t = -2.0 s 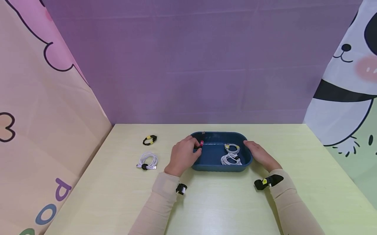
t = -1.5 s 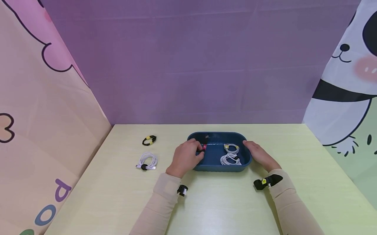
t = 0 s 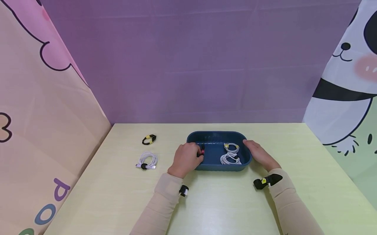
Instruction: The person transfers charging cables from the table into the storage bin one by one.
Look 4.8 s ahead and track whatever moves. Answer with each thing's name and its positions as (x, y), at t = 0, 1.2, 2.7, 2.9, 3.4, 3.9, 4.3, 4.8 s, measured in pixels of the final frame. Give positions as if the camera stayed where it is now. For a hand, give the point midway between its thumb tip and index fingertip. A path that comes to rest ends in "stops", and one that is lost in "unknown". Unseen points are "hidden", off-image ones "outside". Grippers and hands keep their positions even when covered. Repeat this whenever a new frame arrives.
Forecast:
left hand: (196, 156) (193, 159) (195, 159) (196, 150) (174, 141) (154, 152) (150, 155) (151, 158)

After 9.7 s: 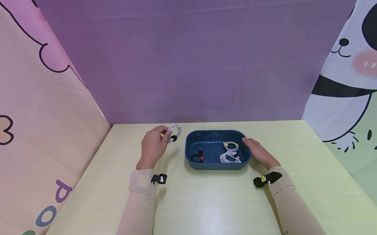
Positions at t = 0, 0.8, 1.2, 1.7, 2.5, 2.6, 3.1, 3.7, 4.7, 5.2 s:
white cable with black tie: (174, 133) (178, 132) (179, 131) (182, 131) (185, 130) (186, 130) (190, 131) (197, 134) (201, 137) (204, 139)
left hand: (166, 131) (171, 132) (172, 132) (174, 132) (179, 133) (180, 133) (184, 134) (190, 138) (195, 141) (197, 143)

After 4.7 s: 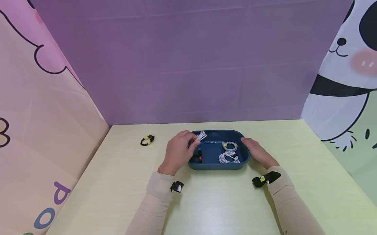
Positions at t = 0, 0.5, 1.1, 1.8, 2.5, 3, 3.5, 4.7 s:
white cable with black tie: (200, 137) (202, 139) (207, 142) (210, 145) (211, 148) (212, 149) (214, 153) (214, 157)
left hand: (193, 141) (195, 143) (200, 146) (202, 150) (204, 153) (206, 154) (207, 157) (207, 160)

